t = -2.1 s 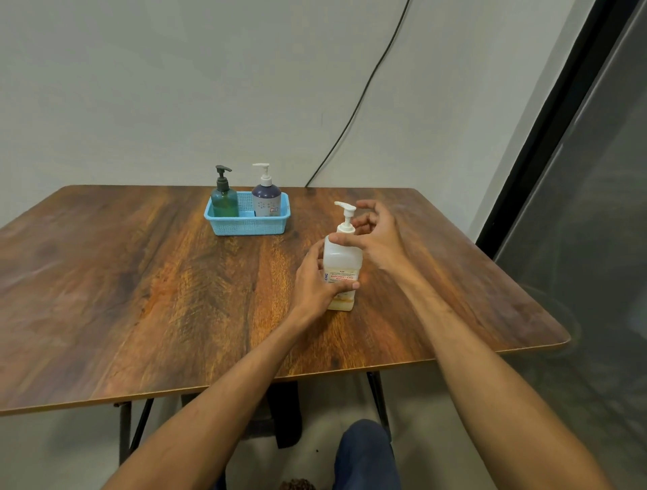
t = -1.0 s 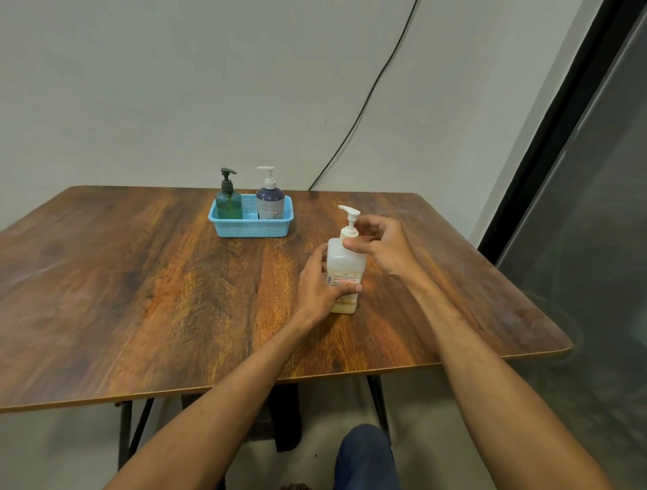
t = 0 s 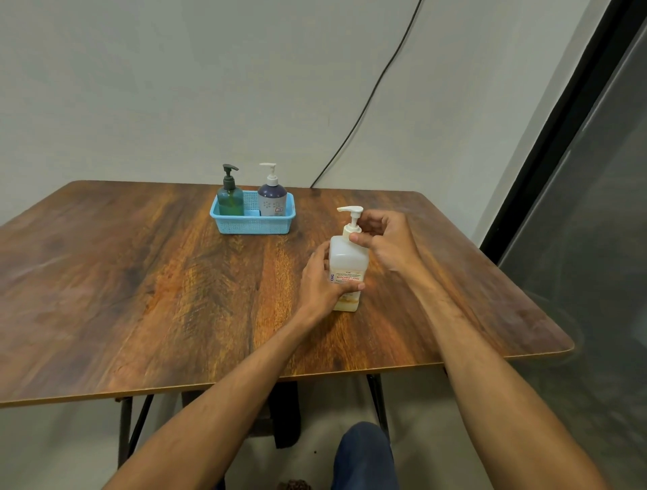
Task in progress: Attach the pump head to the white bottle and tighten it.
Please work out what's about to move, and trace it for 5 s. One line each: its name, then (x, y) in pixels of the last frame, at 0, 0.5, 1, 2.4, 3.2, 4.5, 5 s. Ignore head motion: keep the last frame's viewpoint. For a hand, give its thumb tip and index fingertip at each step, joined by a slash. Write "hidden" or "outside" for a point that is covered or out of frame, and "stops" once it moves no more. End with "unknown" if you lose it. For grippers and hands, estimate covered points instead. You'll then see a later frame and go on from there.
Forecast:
left hand: (364, 284)/(334, 243) (364, 282)/(335, 244) (366, 283)/(335, 244) (366, 282)/(333, 245) (366, 277)/(329, 249) (358, 277)/(329, 252) (364, 280)/(328, 261)
right hand: (351, 237)/(349, 220) (351, 238)/(350, 220) (337, 238)/(352, 228) stops

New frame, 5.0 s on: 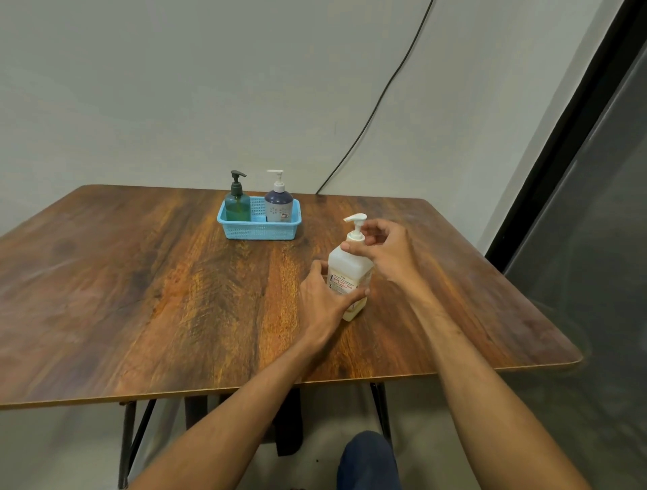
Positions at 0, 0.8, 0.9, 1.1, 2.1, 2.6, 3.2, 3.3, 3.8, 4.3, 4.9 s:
left hand: (370, 287)/(334, 268) (369, 288)/(336, 267) (366, 288)/(333, 265) (367, 287)/(333, 265) (366, 288)/(334, 268) (367, 288)/(335, 268) (365, 289)/(334, 264) (365, 290)/(335, 265) (355, 294)/(327, 257) (344, 301)/(330, 264) (339, 287)/(335, 250)
right hand: (342, 247)/(356, 231) (342, 247)/(362, 230) (346, 249)/(357, 226) (338, 249)/(356, 232) (337, 248)/(359, 236) (333, 246)/(361, 239) (341, 258)/(357, 235) (339, 259)/(357, 236) (343, 271)/(364, 241) (339, 290)/(368, 254) (339, 296)/(361, 260)

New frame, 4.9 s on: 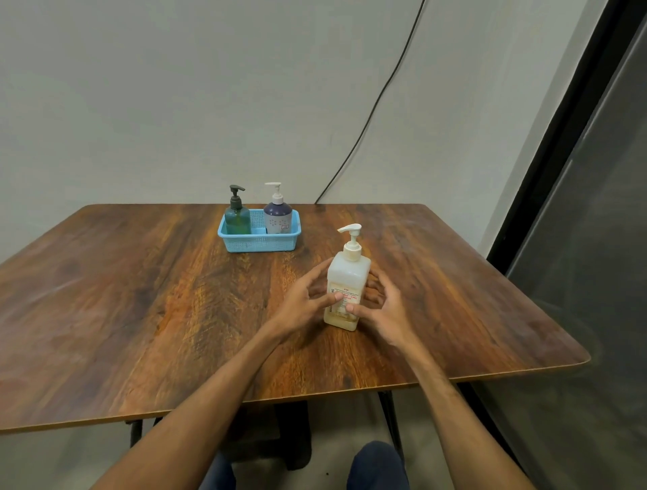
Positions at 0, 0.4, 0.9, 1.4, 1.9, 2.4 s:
translucent white square bottle: (346, 291) (343, 266) (361, 200) (390, 175) (397, 195) (399, 194)
white pump head: (352, 240) (349, 219) (367, 163) (392, 150) (398, 175) (402, 173)
left hand: (341, 297)/(336, 260) (341, 269)/(331, 236) (359, 200)/(349, 178) (391, 178)/(380, 162) (399, 198)/(387, 184) (395, 203)/(381, 183)
right hand: (342, 306)/(363, 268) (346, 282)/(356, 245) (364, 215)/(370, 186) (396, 182)/(396, 165) (399, 201)/(400, 186) (398, 201)/(406, 187)

